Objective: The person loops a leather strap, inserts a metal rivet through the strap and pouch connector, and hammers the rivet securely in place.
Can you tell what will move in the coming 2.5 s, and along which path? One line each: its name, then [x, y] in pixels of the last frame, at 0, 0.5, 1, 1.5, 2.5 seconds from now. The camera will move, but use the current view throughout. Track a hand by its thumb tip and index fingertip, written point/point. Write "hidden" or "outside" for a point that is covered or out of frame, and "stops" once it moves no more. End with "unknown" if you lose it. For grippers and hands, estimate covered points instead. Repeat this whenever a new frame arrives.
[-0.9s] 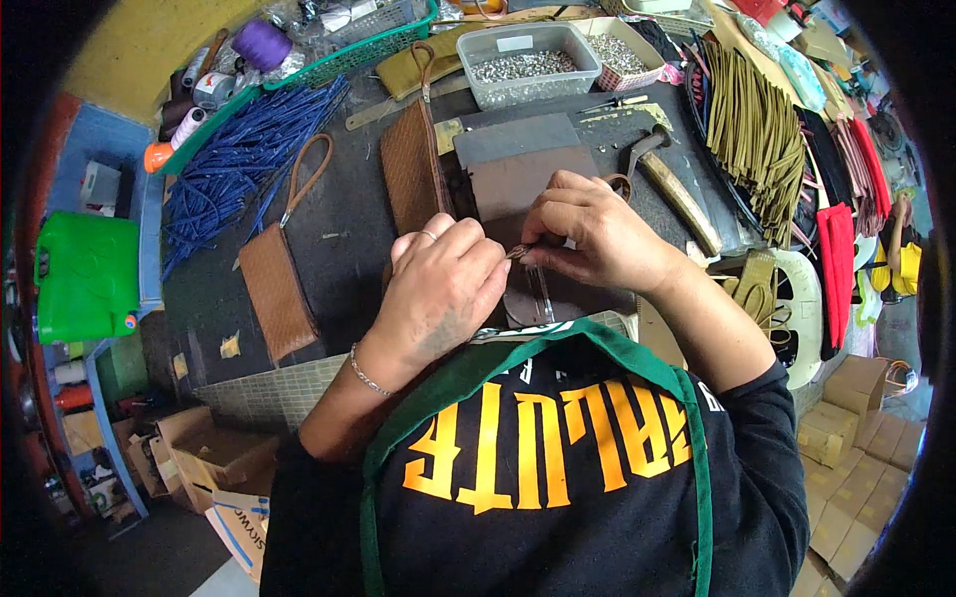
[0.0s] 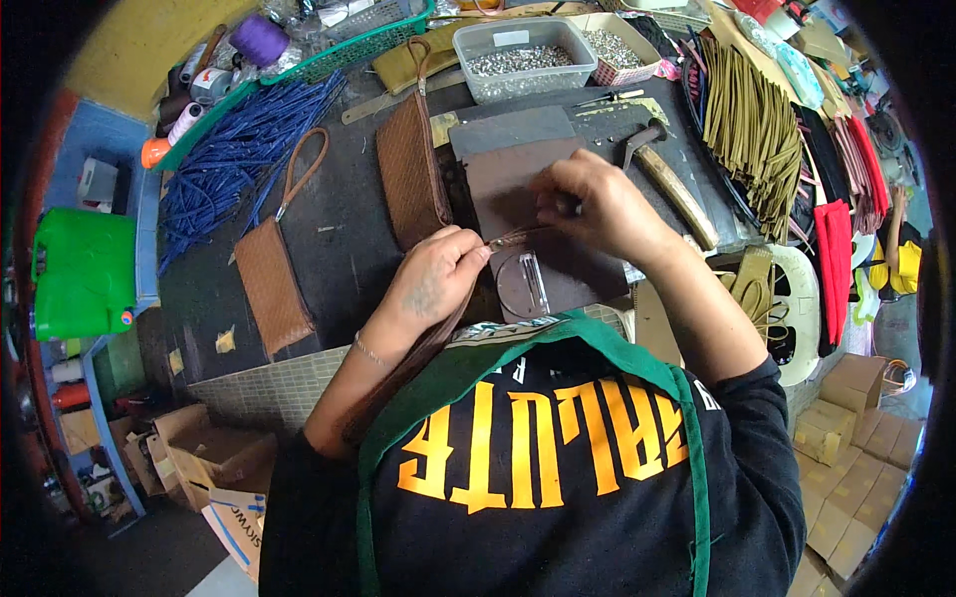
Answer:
brown woven leather pouch: [420, 351] [419, 352] [413, 344] [415, 349] [382, 416]
dark-handled punch tool: [565, 203] [543, 193] [553, 204] [562, 213] [547, 197]
right hand: [555, 212]/[545, 189] [525, 215]/[520, 182] [580, 223]/[561, 202] [579, 225]/[556, 215] [521, 208]/[544, 197]

